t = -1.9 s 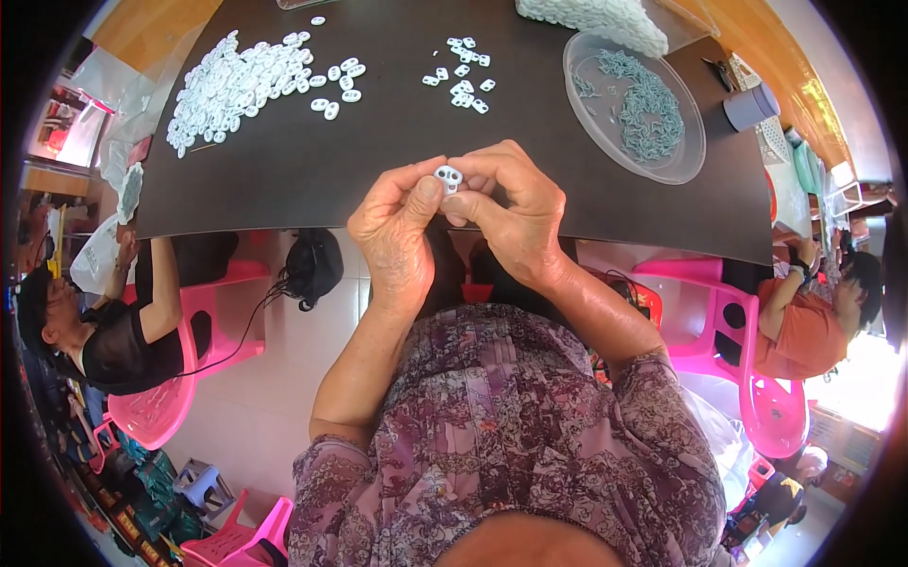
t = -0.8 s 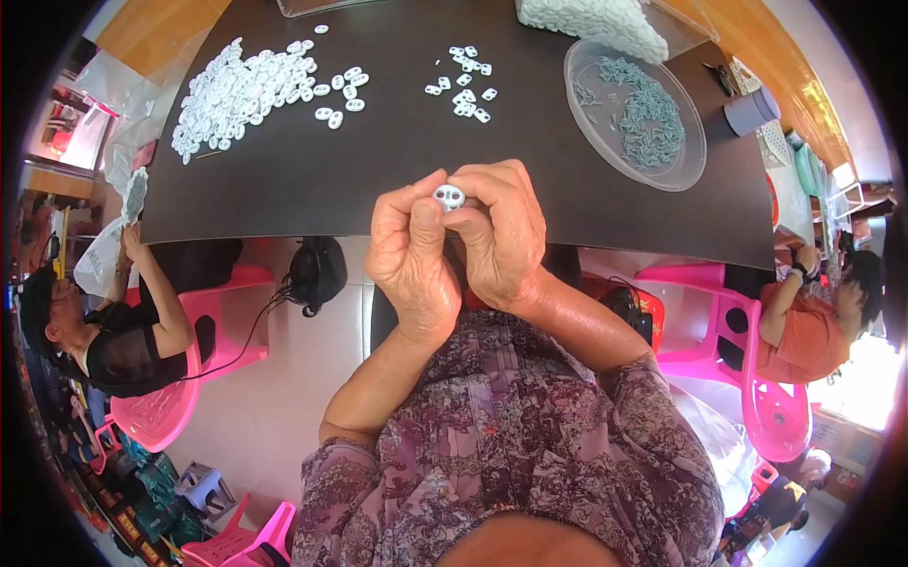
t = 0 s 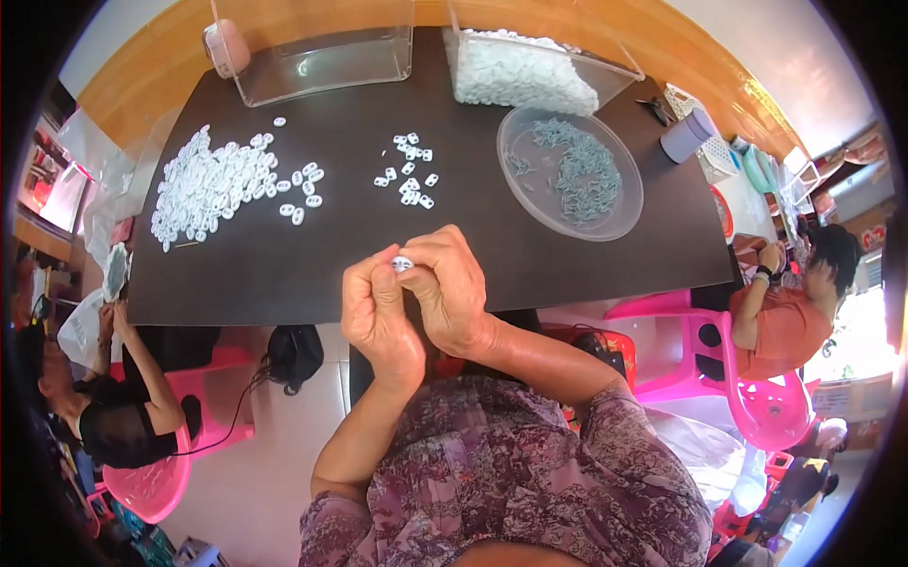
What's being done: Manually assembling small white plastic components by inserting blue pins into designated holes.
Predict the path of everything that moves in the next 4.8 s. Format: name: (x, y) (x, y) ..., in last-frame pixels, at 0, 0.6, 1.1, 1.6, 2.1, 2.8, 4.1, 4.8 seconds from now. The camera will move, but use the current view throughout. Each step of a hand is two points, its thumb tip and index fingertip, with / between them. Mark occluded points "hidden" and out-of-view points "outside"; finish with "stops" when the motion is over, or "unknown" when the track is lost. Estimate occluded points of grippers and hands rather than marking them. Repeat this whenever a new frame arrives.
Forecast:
small white plastic insert: (411, 196) (411, 196) (416, 192) (401, 207) (424, 238) (438, 249) (439, 230) (432, 239)
small blue pin: hidden hidden hidden hidden hidden hidden (505, 179) (436, 235)
left hand: (381, 268)/(394, 258) (289, 221)/(288, 210) (409, 203)/(403, 199) (384, 213)/(384, 211) (402, 249)/(404, 238) (420, 255)/(425, 247) (432, 236)/(434, 235) (429, 249)/(430, 241)
right hand: (405, 265)/(413, 254) (564, 14)/(572, 4) (504, 154)/(500, 146) (556, 167)/(551, 160) (535, 184)/(535, 181) (541, 184)/(535, 177) (519, 192)/(515, 181) (445, 235)/(440, 227)

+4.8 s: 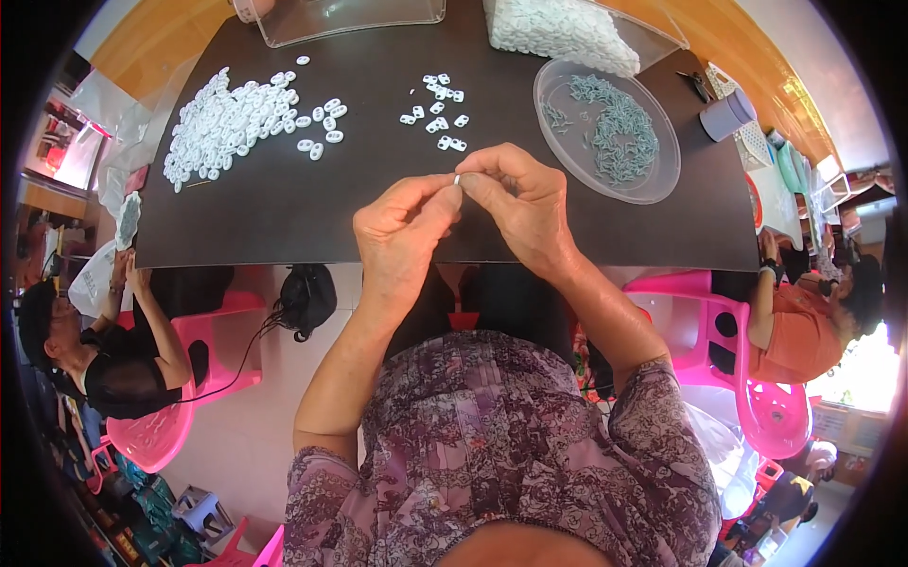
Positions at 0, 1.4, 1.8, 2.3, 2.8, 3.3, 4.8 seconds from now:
white oval two-hole plastic shell: (333, 136) (333, 136) (333, 136) (333, 136) (333, 136) (333, 136) (402, 186)
small white plastic insert: (457, 180) (423, 210) (421, 214) (415, 209) (401, 206) (375, 192) (375, 178)
small blue pin: (461, 180) (434, 210) (429, 213) (421, 207) (410, 203) (383, 186) (382, 169)
left hand: (453, 193)/(454, 186) (425, 209)/(431, 203) (425, 217)/(427, 209) (419, 214)/(420, 204) (401, 206)/(408, 198) (374, 195)/(381, 184) (371, 177)/(377, 167)
right hand: (470, 180)/(465, 171) (445, 209)/(442, 191) (439, 213)/(436, 195) (428, 202)/(426, 190) (420, 198)/(418, 195) (394, 174)/(393, 173) (414, 181)/(407, 172)

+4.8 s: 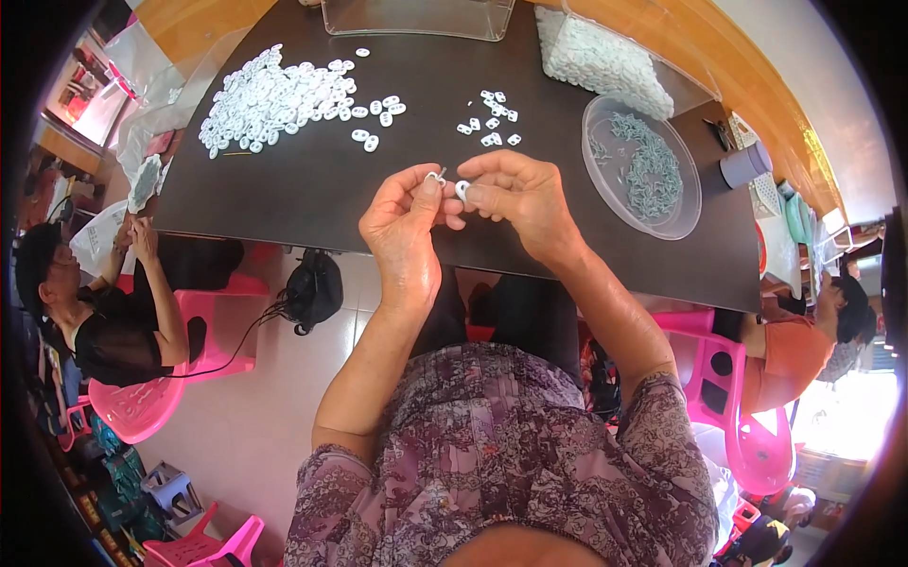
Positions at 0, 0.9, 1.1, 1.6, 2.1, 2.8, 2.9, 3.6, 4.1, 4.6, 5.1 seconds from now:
white oval two-hole plastic shell: (464, 190) (471, 192) (469, 194) (469, 197) (470, 200) (470, 201) (469, 201) (466, 208) stops
small white plastic insert: (434, 179) (456, 205) (455, 206) (459, 205) (466, 208) (471, 212) (471, 212) (466, 219) stops
small blue pin: (443, 172) (465, 203) (464, 203) hidden hidden hidden hidden hidden hidden hidden hidden
left hand: (432, 176)/(437, 169) (457, 207)/(461, 197) (457, 208)/(459, 197) (461, 207)/(463, 196) (466, 206)/(463, 183) (455, 210)/(455, 189) (454, 210)/(453, 189) (455, 213)/(456, 196) (449, 214)/(450, 197) (456, 219)/(457, 197) (448, 218)/(453, 203)
right hand: (472, 187)/(464, 178) (481, 193)/(474, 182) (479, 194)/(472, 184) (481, 199)/(470, 189) (484, 207)/(473, 187) (480, 221)/(475, 189) (479, 222)/(475, 190) (472, 228)/(471, 197) stops

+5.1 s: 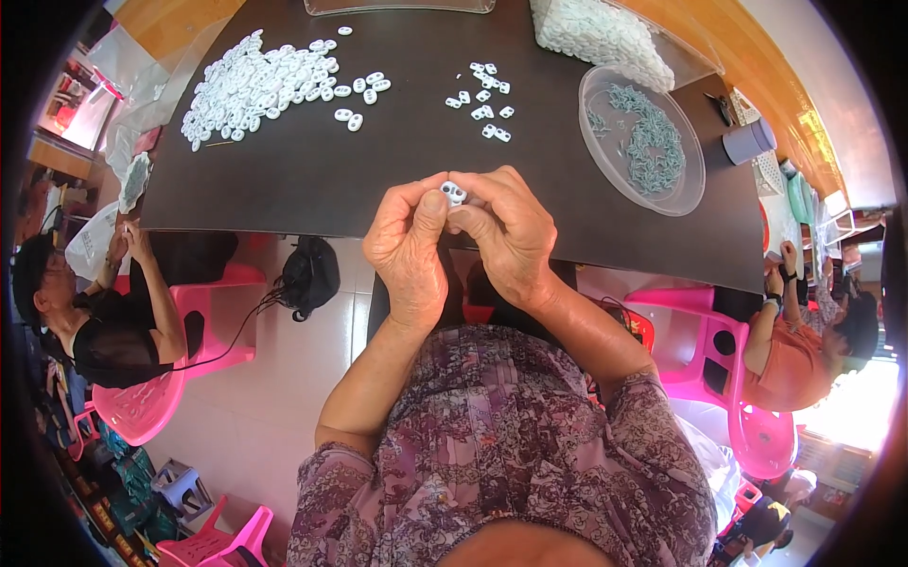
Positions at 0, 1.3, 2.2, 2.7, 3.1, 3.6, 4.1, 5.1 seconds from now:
white oval two-hole plastic shell: (453, 191) (451, 199) (451, 215) (454, 226) (456, 225) (470, 195) hidden hidden
small white plastic insert: (455, 201) (454, 211) (454, 227) hidden hidden hidden hidden hidden
left hand: (436, 197)/(442, 181) (434, 204)/(436, 185) (430, 224)/(433, 203) (438, 232)/(440, 214) (439, 228)/(444, 215) (443, 210)/(451, 185) (660, 212)/(662, 281) (522, 276)/(515, 258)
right hand: (460, 208)/(458, 176) (457, 217)/(459, 182) (441, 232)/(457, 200) (452, 237)/(462, 210) (453, 233)/(464, 210) (480, 195)/(486, 178) outside (461, 107)/(460, 102)

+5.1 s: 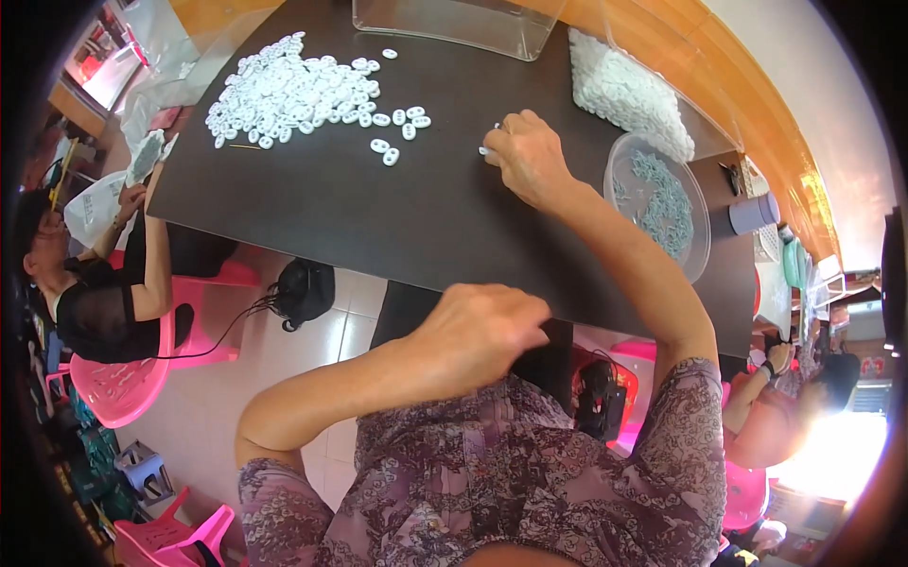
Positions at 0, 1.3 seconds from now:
small white plastic insert: (484, 150) (508, 234)
left hand: (538, 335)/(534, 317) (488, 232)/(485, 237)
right hand: (493, 154)/(493, 148) (635, 201)/(634, 192)

